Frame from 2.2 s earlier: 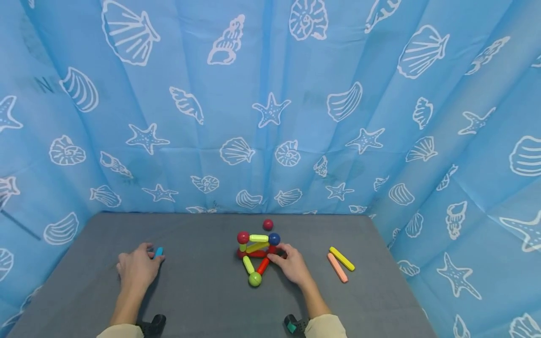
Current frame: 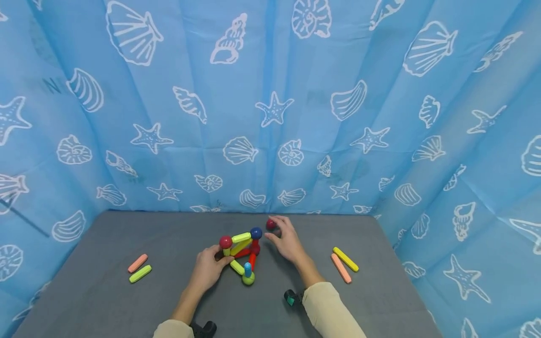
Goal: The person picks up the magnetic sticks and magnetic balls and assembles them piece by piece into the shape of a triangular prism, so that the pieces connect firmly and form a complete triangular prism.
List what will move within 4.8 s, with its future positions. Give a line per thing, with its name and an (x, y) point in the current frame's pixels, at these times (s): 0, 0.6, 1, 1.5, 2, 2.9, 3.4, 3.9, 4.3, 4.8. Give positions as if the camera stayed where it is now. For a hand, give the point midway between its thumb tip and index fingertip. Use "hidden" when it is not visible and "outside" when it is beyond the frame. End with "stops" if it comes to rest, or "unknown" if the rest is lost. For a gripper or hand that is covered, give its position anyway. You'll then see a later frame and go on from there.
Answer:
magnetic stick-and-ball structure: (242, 252) (241, 250) (241, 250) (239, 250) (247, 252) (253, 249) stops
red magnetic ball: (270, 224) (275, 231) (254, 252) (244, 260) (265, 250) stops
long peach magnetic stick: (341, 268) (341, 268) (341, 268) (341, 268) (341, 268) (324, 266) (316, 265) (285, 222) (268, 227) (268, 221)
left hand: (239, 256) (237, 255) (237, 254) (237, 254) (242, 266) (247, 268) stops
right hand: (273, 229) (278, 233) (259, 252) (249, 262) (265, 268) (327, 263) (319, 262) (293, 220) (275, 224) (270, 223)

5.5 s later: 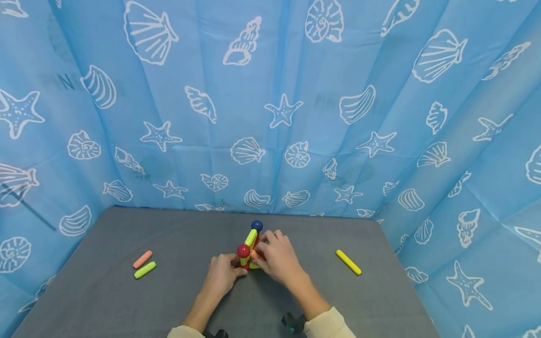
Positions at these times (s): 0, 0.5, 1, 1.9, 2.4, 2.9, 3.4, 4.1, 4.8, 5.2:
magnetic stick-and-ball structure: (250, 247) (250, 247) (256, 250) (259, 249) (259, 248) (259, 248) (262, 247) (263, 247) (255, 254) (260, 255)
short lime-green magnetic stick: (145, 269) (145, 269) (145, 269) (148, 269) (150, 269) (240, 233) (266, 244) (269, 249) (252, 243) (252, 243)
left hand: (251, 268) (251, 268) (251, 268) (183, 258) (154, 271) (241, 237) (267, 246) (267, 249) (254, 264) (254, 260)
right hand: (260, 257) (258, 256) (268, 261) (272, 261) (271, 261) (271, 261) (271, 260) (270, 261) (274, 261) (274, 257)

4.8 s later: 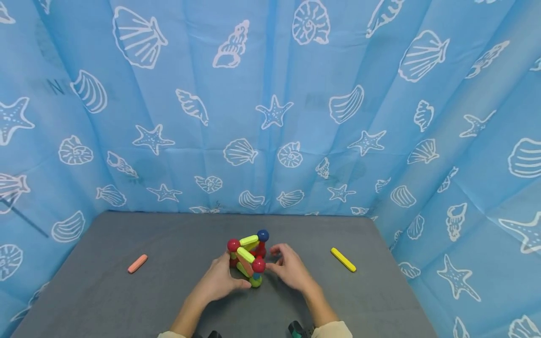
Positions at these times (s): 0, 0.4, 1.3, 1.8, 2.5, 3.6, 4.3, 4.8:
long yellow magnetic stick: (343, 259) (343, 259) (343, 259) (326, 250) (264, 224) (247, 252) (253, 258) (253, 258)
left hand: (249, 264) (249, 260) (244, 265) (244, 265) (244, 265) (244, 265) (244, 264) (217, 256)
right hand: (269, 261) (269, 257) (319, 254) (336, 249) (272, 221) (252, 253) (266, 258) (267, 262)

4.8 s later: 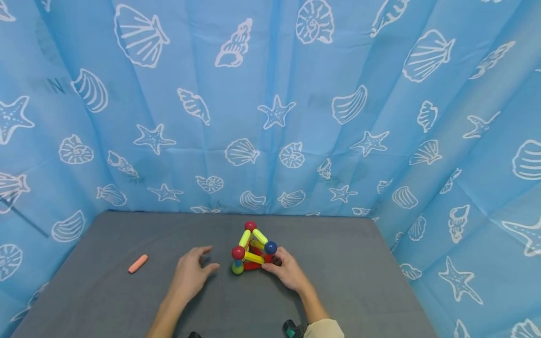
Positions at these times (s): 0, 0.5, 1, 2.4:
short peach magnetic stick: (138, 264) (138, 264) (196, 233) (255, 250)
left hand: (219, 257) (141, 264) (198, 237) (246, 248)
right hand: (268, 262) (268, 263) (268, 263) (279, 252)

